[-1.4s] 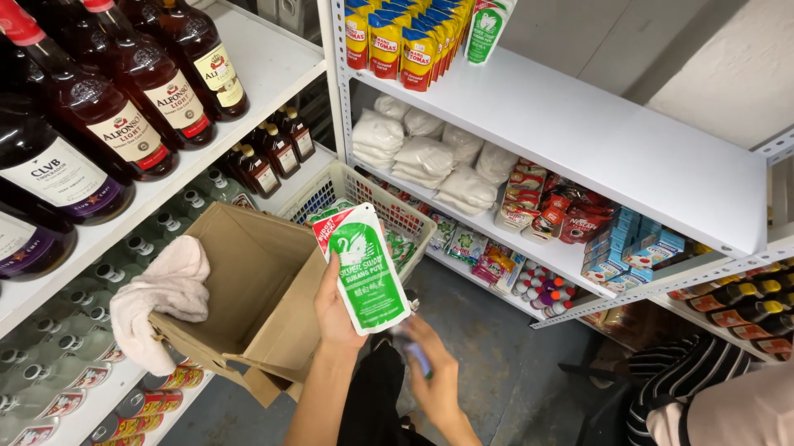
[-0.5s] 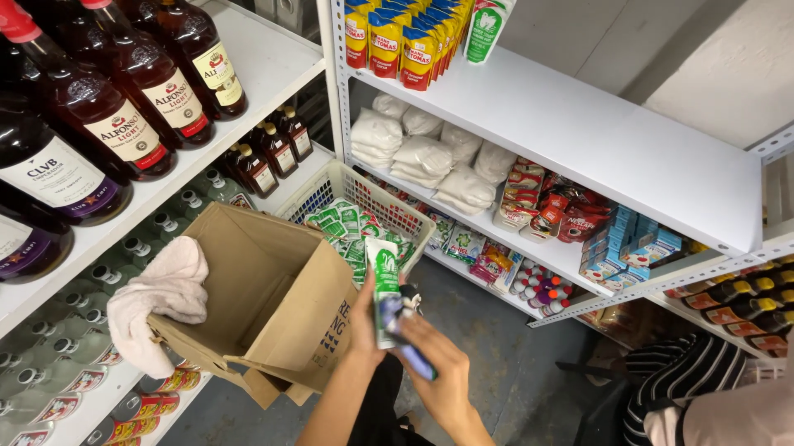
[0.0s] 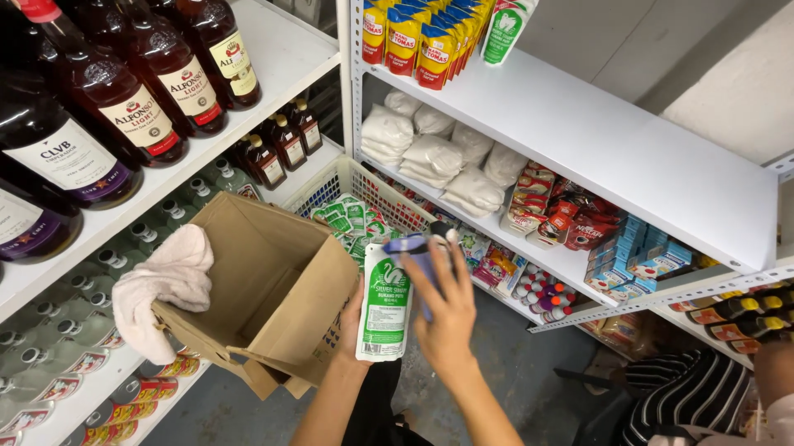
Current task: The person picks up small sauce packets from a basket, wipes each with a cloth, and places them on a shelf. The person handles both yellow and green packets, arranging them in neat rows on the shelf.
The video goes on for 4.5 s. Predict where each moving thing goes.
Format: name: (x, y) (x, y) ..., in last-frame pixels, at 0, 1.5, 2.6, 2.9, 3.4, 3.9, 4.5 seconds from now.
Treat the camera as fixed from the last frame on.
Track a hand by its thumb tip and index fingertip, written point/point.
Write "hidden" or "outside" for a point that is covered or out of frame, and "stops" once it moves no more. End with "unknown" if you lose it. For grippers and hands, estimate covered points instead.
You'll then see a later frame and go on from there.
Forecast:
green and white swan sauce packet: (385, 304) (347, 215) (422, 213) (456, 130) (496, 48) (493, 39) (494, 35)
purple patterned cloth: (421, 260) hidden (355, 207) (355, 207) hidden hidden hidden
left hand: (360, 277)/(385, 253) (335, 218)/(355, 214) (402, 214)/(403, 208) (431, 133)/(432, 123) (480, 90)/(468, 58) (488, 81)/(486, 56) (488, 84)/(481, 64)
right hand: (432, 296)/(411, 255) (373, 213)/(368, 202) (443, 220)/(437, 217) (476, 141)/(473, 135) (515, 49)/(513, 45) (507, 48)/(506, 43) (489, 69)/(494, 62)

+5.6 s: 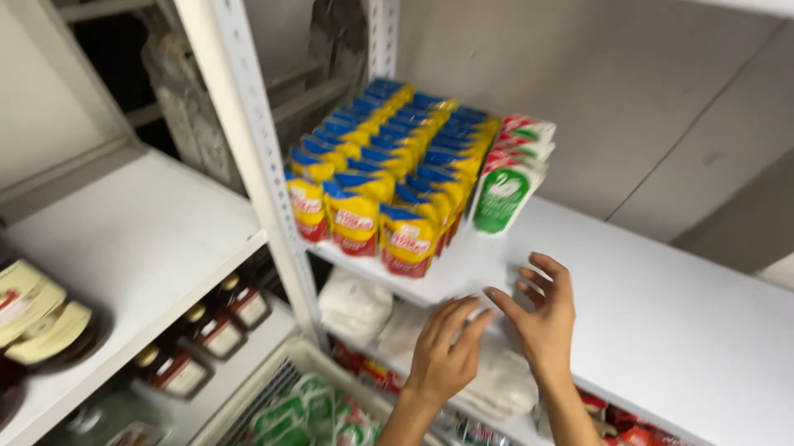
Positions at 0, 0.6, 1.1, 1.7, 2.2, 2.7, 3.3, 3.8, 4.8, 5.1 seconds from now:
purple patterned cloth: hidden outside outside (377, 427) outside outside outside outside hidden hidden
left hand: (478, 331)/(494, 311) outside outside outside outside outside outside outside outside unknown
right hand: (493, 292)/(532, 259) outside/(374, 436) outside (385, 437)/(391, 406) outside/(416, 441) outside outside outside outside unknown

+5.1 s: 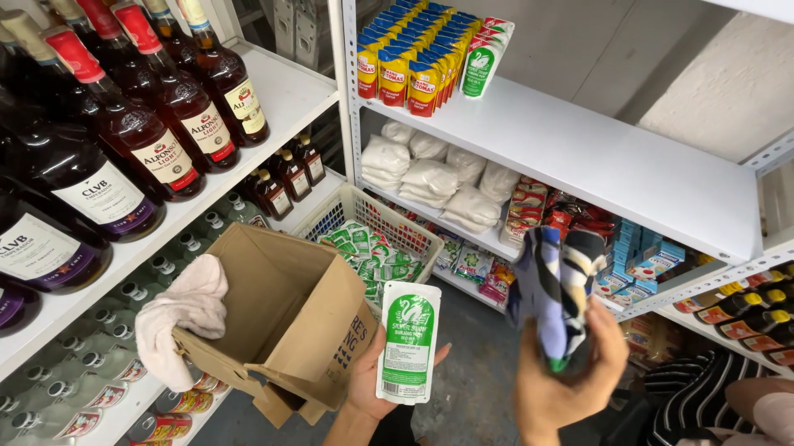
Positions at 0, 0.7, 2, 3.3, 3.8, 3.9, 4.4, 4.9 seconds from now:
purple patterned cloth: (555, 292) (425, 315) (421, 373) (446, 338) (402, 293) (397, 296) (395, 331) (413, 283)
green and white swan sauce packet: (408, 342) (404, 361) (379, 300) (391, 325) (400, 336) (396, 334) (384, 287) (352, 279)
left hand: (379, 324)/(406, 310) (387, 342)/(407, 318) (360, 299)/(384, 281) (371, 303)/(400, 291) (387, 306)/(407, 297) (384, 306)/(404, 296) (359, 271)/(381, 257) (334, 262)/(353, 249)
right hand: (532, 321)/(592, 317) (407, 349)/(412, 308) (451, 346)/(426, 337) (443, 351)/(437, 327) (402, 310)/(396, 280) (398, 317)/(390, 290) (389, 358)/(378, 338) (422, 270)/(423, 264)

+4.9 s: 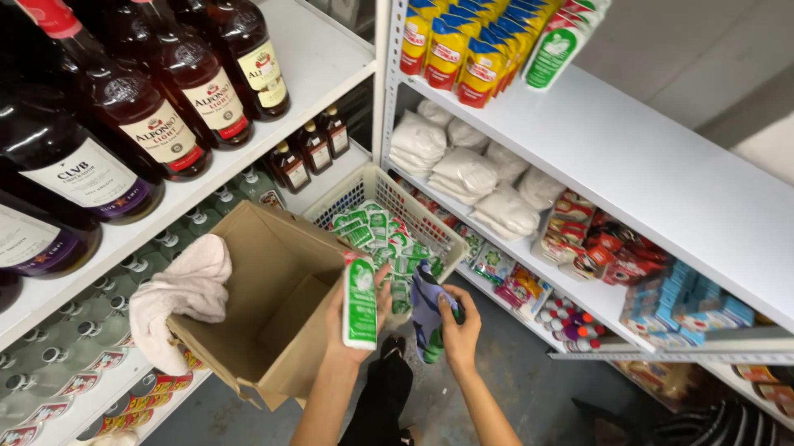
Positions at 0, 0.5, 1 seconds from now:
purple patterned cloth: (429, 311) (405, 275) hidden
green and white swan sauce packet: (360, 301) (376, 243) (405, 225)
left hand: (341, 280)/(365, 265) (390, 232)/(351, 205) (397, 191)/(389, 185)
right hand: (441, 297)/(443, 289) (416, 244)/(415, 233) (428, 232)/(422, 229)

